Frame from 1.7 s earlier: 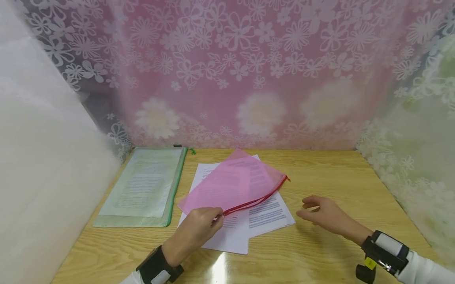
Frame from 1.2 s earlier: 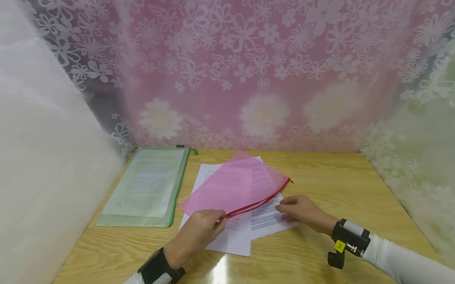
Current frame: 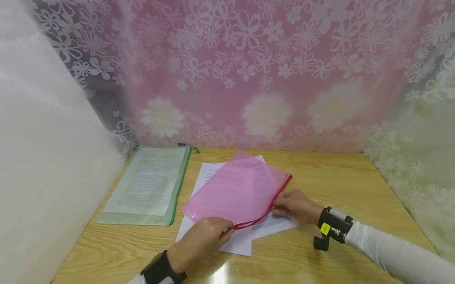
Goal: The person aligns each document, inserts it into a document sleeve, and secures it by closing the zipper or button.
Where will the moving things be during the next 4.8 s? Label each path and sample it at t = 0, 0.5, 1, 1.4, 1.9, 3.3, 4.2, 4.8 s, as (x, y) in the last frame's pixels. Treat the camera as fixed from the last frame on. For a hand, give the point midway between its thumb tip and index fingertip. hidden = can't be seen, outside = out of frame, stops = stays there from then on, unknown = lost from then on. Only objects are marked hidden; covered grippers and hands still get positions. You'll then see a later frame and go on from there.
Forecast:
pink document sleeve with red zipper: (235, 192) (236, 194) (238, 198) (237, 199) (235, 200) (227, 197) (222, 200) (220, 201)
left hand: (235, 230) (237, 235) (233, 215) (232, 188) (251, 179) (258, 200) (241, 184) (232, 186)
right hand: (274, 203) (275, 204) (274, 204) (273, 206) (271, 206) (265, 200) (265, 199) (258, 197)

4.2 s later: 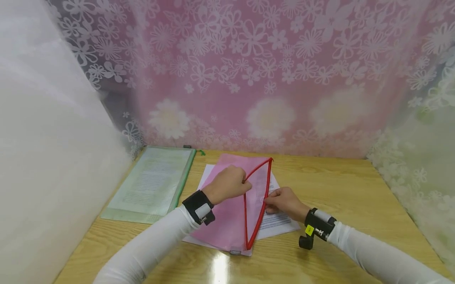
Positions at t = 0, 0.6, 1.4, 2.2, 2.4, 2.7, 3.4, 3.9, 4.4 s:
pink document sleeve with red zipper: (225, 200) (223, 201) (210, 199) (203, 198) stops
left hand: (244, 185) (235, 186) (220, 185) (212, 183) stops
right hand: (267, 201) (260, 198) (245, 195) (238, 192) (240, 191) (248, 187) (280, 185) (299, 191) (309, 194)

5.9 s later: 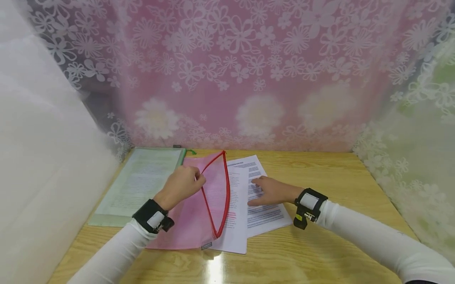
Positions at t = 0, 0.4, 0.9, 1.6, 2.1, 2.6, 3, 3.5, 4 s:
white document with pink highlighting: (217, 205) (217, 205) (217, 205) (218, 204) (216, 203) (211, 203) (205, 203) stops
right hand: (252, 193) (252, 198) (250, 193) (248, 192) (247, 191) (241, 190) (237, 192) (238, 196) (234, 202)

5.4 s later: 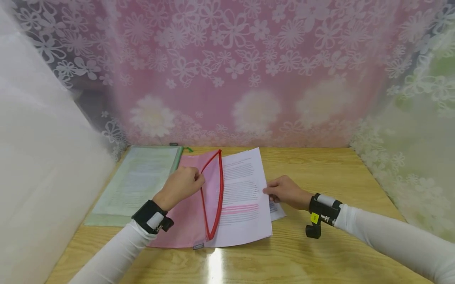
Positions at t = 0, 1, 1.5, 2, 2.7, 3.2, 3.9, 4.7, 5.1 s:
white document with pink highlighting: (237, 198) (250, 196) (260, 196) (268, 192) (271, 188) (268, 189) (263, 191) (254, 193) (250, 195)
right hand: (267, 193) (279, 188) (289, 188) (299, 185) (304, 187) (300, 188) (294, 189) (285, 188) (282, 188)

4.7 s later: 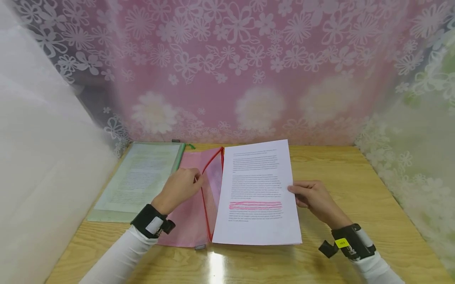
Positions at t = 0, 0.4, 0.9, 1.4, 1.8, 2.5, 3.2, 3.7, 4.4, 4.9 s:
white document with pink highlighting: (257, 192) (253, 194) (249, 196) (249, 192) (250, 189) (247, 188) (247, 186) (243, 187) (237, 189) (235, 188)
left hand: (202, 180) (202, 181) (203, 181) (201, 182) (205, 185) (203, 185) (205, 185) (207, 184) (208, 184) (211, 185)
right hand: (289, 187) (285, 187) (280, 188) (280, 183) (281, 178) (279, 177) (279, 179) (275, 181) (269, 186) (268, 185)

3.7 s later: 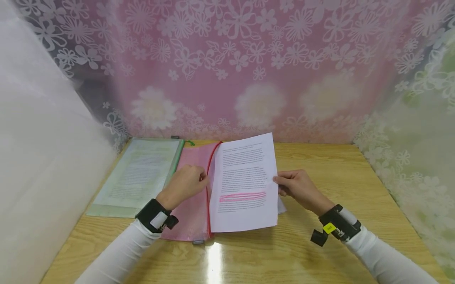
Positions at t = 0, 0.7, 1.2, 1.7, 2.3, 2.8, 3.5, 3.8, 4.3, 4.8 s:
pink document sleeve with red zipper: (192, 189) (191, 191) (192, 190) (195, 191) (199, 192) (201, 193) (202, 194) (203, 194) stops
white document with pink highlighting: (242, 184) (236, 186) (234, 185) (233, 186) (231, 186) (231, 187) (230, 188) (230, 188) stops
left hand: (206, 181) (208, 181) (210, 181) (213, 181) (218, 180) (222, 180) (224, 181) (225, 181) stops
right hand: (274, 178) (269, 183) (267, 182) (266, 182) (263, 184) (263, 184) (262, 185) stops

